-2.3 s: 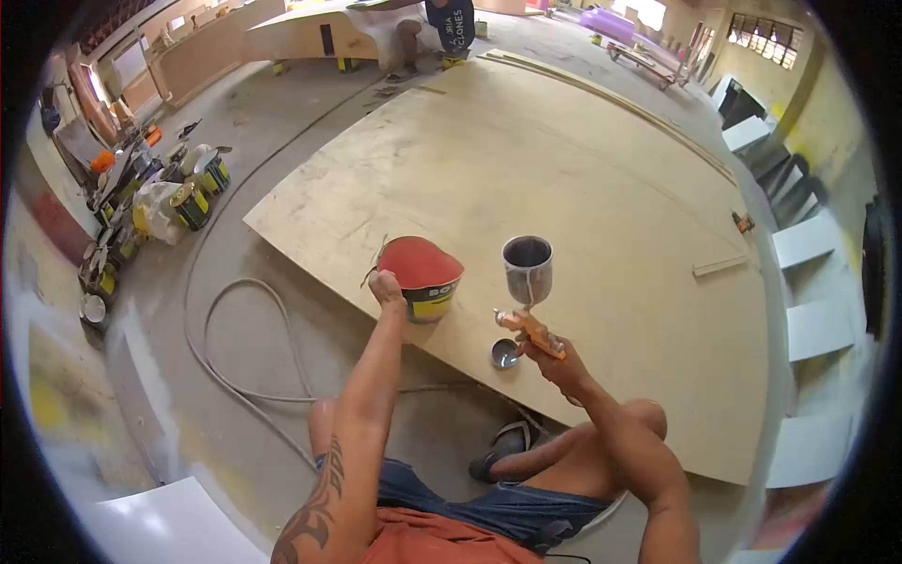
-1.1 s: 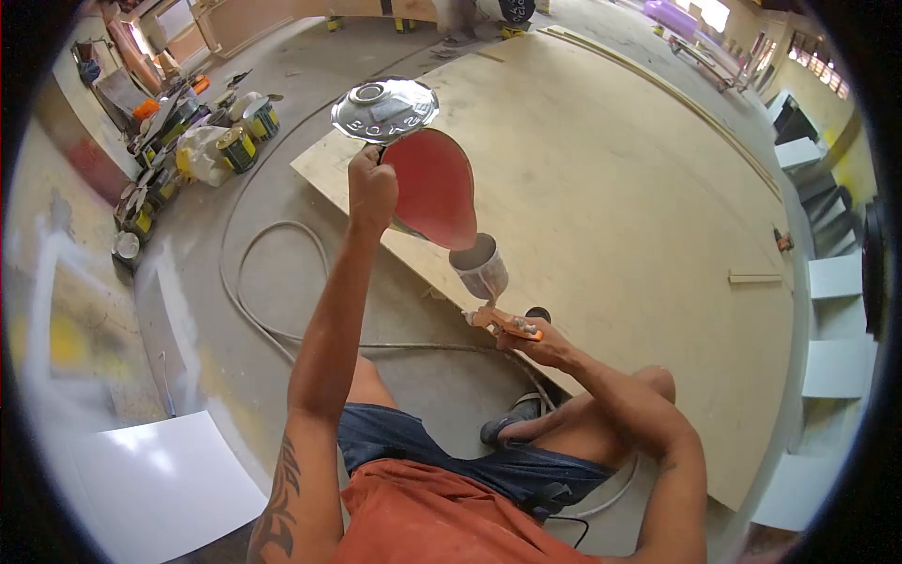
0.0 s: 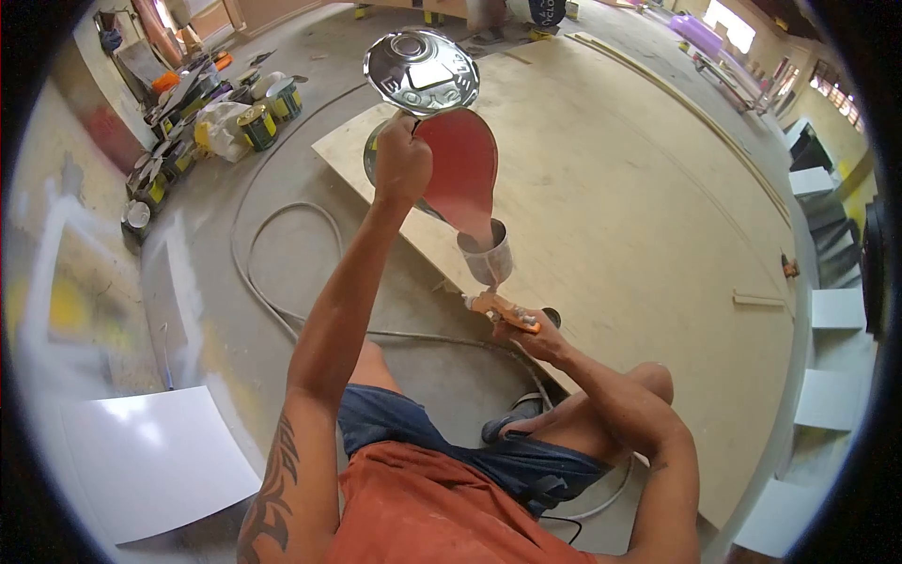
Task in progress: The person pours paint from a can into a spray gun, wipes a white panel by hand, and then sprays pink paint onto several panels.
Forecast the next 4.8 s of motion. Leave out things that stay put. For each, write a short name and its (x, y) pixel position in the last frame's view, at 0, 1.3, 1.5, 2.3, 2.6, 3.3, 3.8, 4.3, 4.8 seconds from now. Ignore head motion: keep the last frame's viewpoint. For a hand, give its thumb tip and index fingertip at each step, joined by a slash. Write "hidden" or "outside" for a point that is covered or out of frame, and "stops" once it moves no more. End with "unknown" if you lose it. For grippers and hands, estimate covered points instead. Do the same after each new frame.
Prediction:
paint can with attached metal lid: (440, 166) (443, 153) (444, 151) (441, 143) (445, 161) (464, 201) (451, 207) stops
orange spray gun with metal cup: (496, 299) (500, 293) (500, 290) (502, 284) (514, 279) (553, 259) (549, 236) (547, 225) (438, 242)
round spray gun cup lid: (551, 317) (551, 317) (551, 317) (551, 317) (551, 317) (551, 317) (551, 317) (523, 282) (253, 226)
left hand: (413, 136)/(425, 123) (412, 127)/(426, 97) (413, 122)/(426, 92) (400, 125)/(417, 105) (402, 137)/(394, 128) (435, 185)/(433, 178) (442, 247)/(440, 239) (517, 317)/(535, 291) (314, 274)/(290, 233)
right hand: (499, 327)/(497, 323) (502, 320)/(501, 316) (503, 320)/(502, 315) (504, 314)/(502, 305) (516, 307)/(513, 297) (544, 282)/(544, 272) (539, 257)/(538, 248) (537, 253)/(537, 241) (436, 276)/(431, 261)

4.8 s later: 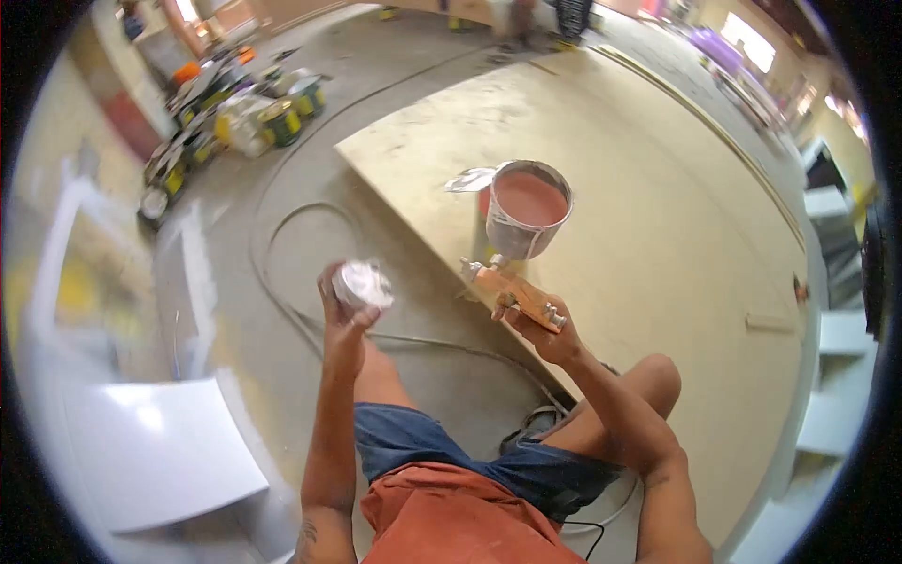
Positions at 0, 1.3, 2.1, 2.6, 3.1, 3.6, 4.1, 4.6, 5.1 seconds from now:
orange spray gun with metal cup: (509, 279) (184, 392) (81, 271) (88, 249) (95, 230) (103, 213) (81, 258) (111, 238) (102, 268)
round spray gun cup lid: (362, 286) (60, 396) hidden hidden hidden hidden hidden hidden hidden
long gray air hose: (296, 317) (378, 281) (313, 264) (353, 252) (320, 221) (309, 231) (300, 243) (306, 245) (310, 252)
left hand: (377, 308)/(346, 259) (111, 369)/(87, 377) (159, 404)/(163, 399) (351, 292)/(335, 298) (230, 502)/(242, 506) (346, 522)/(361, 521) (349, 555)/(362, 541) (235, 505)/(238, 508) (165, 455)/(142, 442)
right hand: (507, 315)/(500, 298) (190, 411)/(191, 407) (86, 285)/(95, 294) (36, 218)/(45, 225) (99, 176)/(106, 173) (108, 232)/(117, 216) (89, 273)/(100, 261) (125, 257)/(130, 253) (111, 274)/(120, 280)

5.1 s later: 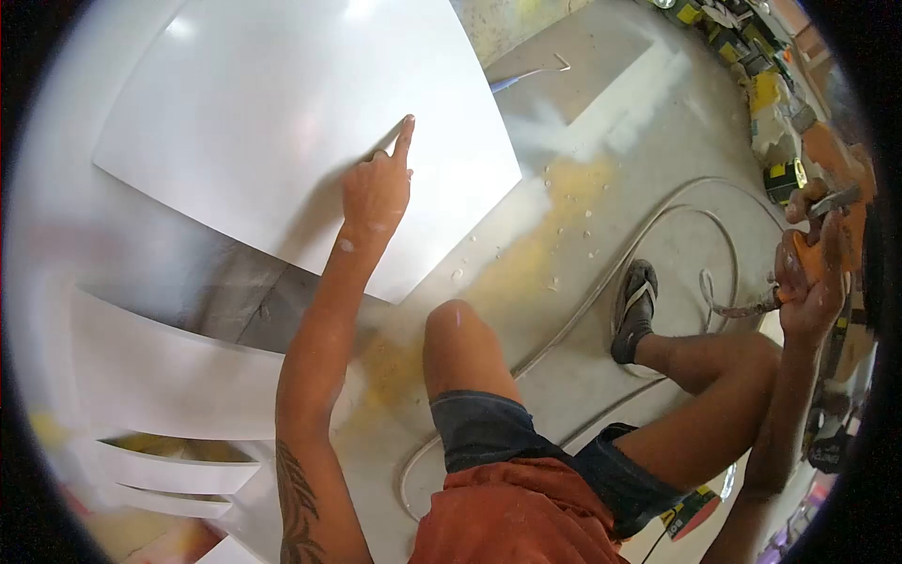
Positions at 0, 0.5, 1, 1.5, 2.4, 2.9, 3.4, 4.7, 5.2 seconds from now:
orange spray gun with metal cup: (834, 166) (830, 169) (836, 163) (829, 167) (824, 163) (823, 186) (835, 201) (833, 187) (839, 191)
long gray air hose: (706, 293) (702, 289) (709, 288) (709, 278) (704, 249) (702, 259) (711, 271) (713, 279) (719, 284)
left hand: (409, 176)/(406, 120) (409, 177)/(421, 143) (397, 83)/(406, 41) (316, 43)/outside (417, 37)/outside (429, 245)/(449, 230) (390, 106)/(374, 54) (348, 48)/(334, 19) (345, 41)/(331, 17)
right hand: (834, 219)/(808, 208) (832, 225)/(810, 203) (836, 216)/(803, 203) (831, 221)/(810, 196) (806, 204)/(781, 191) (815, 241)/(795, 231) (821, 240)/(799, 222) (821, 246)/(798, 207) (826, 248)/(800, 210)

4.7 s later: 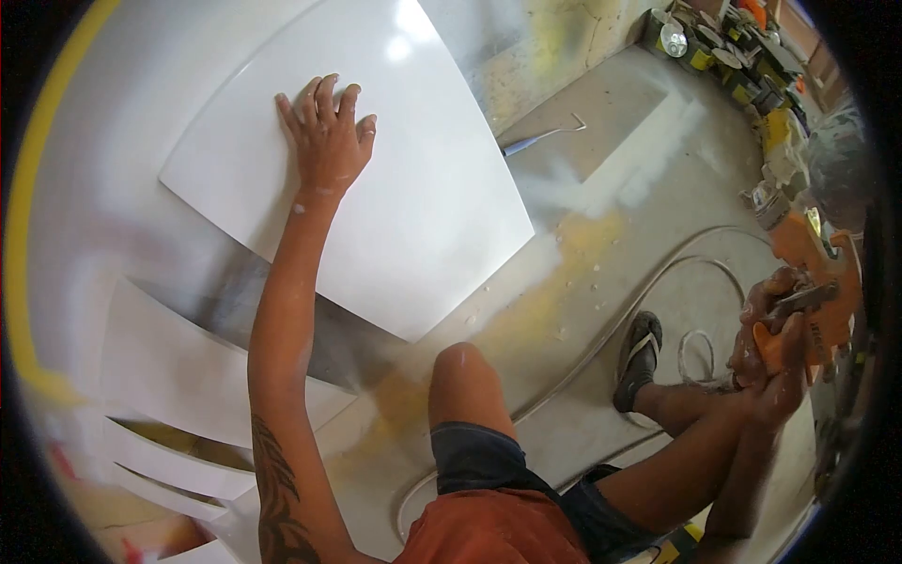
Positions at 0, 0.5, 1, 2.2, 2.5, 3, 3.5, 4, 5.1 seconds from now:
orange spray gun with metal cup: (815, 257) (820, 261) (821, 259) hidden hidden hidden hidden (837, 211) (662, 213)
long gray air hose: (684, 352) (687, 358) (690, 360) (645, 546) (648, 359) (564, 324) (583, 347) (584, 378) (637, 386)
left hand: (370, 118)/(357, 90) (367, 113)/(354, 89) (370, 142)/(369, 110) (519, 458)/(522, 440) (665, 370)/(662, 361) (562, 326)/(568, 327) (581, 356)/(575, 350) (577, 399)/(572, 397) (636, 392)/(623, 396)
right hand: (795, 319)/(777, 279) (799, 321)/(778, 282) (798, 320)/(784, 278) (816, 476)/(818, 406) unknown

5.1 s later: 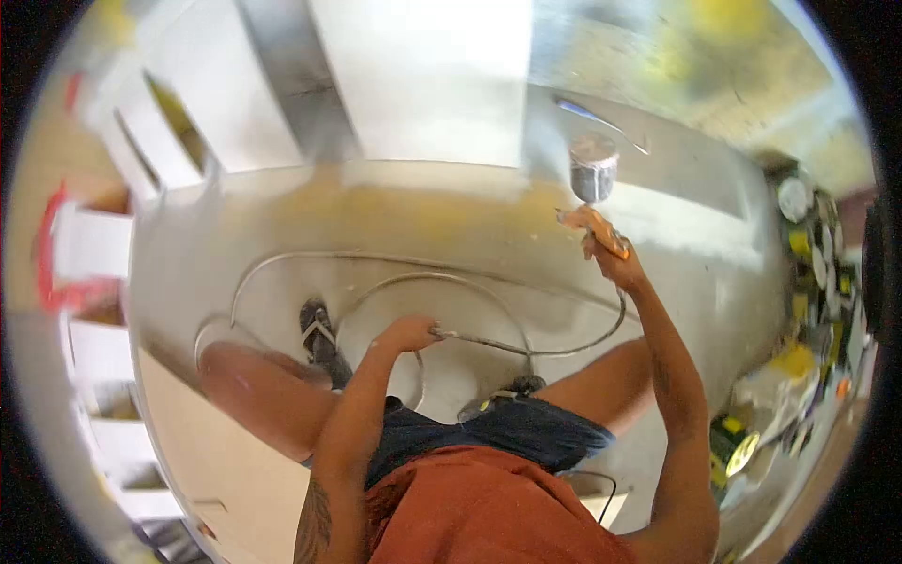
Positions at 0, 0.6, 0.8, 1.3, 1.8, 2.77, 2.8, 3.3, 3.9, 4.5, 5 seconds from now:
orange spray gun with metal cup: (592, 216) (467, 195) (464, 197) (450, 166) (467, 34) (618, 216) (617, 223) (642, 236) (634, 231) (678, 116) outside
round spray gun cup lid: (593, 148) (444, 124) (443, 124) (445, 83) outside (625, 155) (622, 159) (661, 179) (648, 174) (715, 63) (722, 43)
long gray air hose: (451, 336) (436, 346) (430, 347) (437, 345) (445, 328) (453, 345) (455, 347) (484, 348) (462, 314) (442, 305) (457, 305)
left hand: (443, 336)/(435, 330) (435, 348)/(425, 346) (420, 349)/(417, 345) (428, 351)/(425, 344) (431, 330)/(436, 321) (445, 351)/(435, 341) (446, 353)/(437, 341) (479, 351)/(458, 347) (451, 311)/(439, 312) (434, 289)/(420, 311) (447, 298)/(438, 310)
right hand: (589, 238)/(585, 237) (469, 228)/(472, 227) (469, 227)/(474, 234) (451, 202)/(461, 214) (452, 84)/(464, 105) (613, 240)/(609, 240) (611, 247)/(607, 247) (636, 256)/(630, 259) (628, 253)/(625, 260) (657, 144)/(654, 154) (722, 7)/outside

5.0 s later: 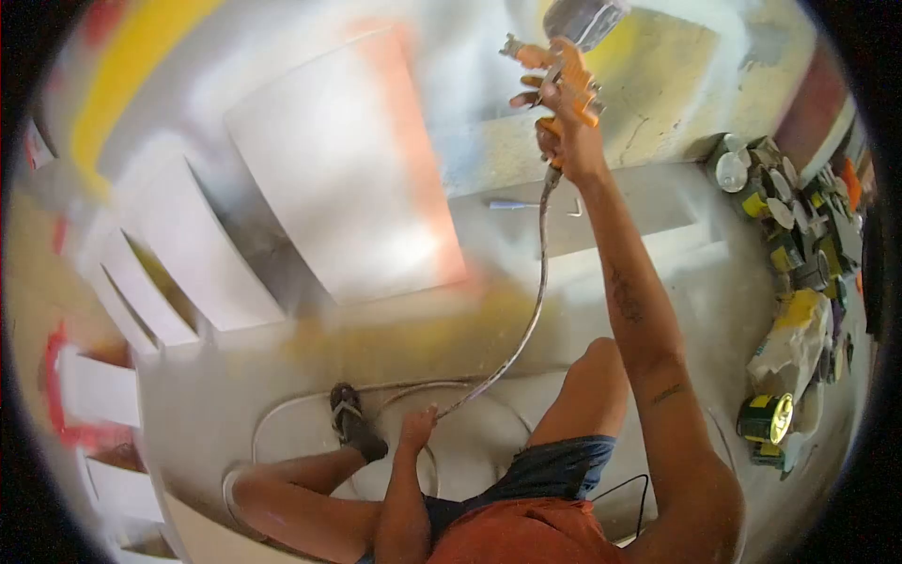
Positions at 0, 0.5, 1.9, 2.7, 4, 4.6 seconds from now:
orange spray gun with metal cup: (555, 59) (575, 198) (609, 255) (759, 138) (755, 172) (720, 57)
round spray gun cup lid: (573, 108) (562, 86) (610, 133) hidden hidden hidden
long gray air hose: (445, 413) (522, 416) (513, 375) (540, 392) (512, 440) (503, 490)
left hand: (434, 410)/(431, 422) (445, 364)/(444, 354) (371, 182)/(442, 192) (352, 172)/(429, 196) (376, 191)/(444, 222) (380, 202)/(441, 224)
right hand: (549, 86)/(533, 85) (574, 238)/(576, 222) (622, 303)/(603, 269) (657, 186)/(625, 142) (729, 199)/(672, 162) (732, 186)/(666, 115)

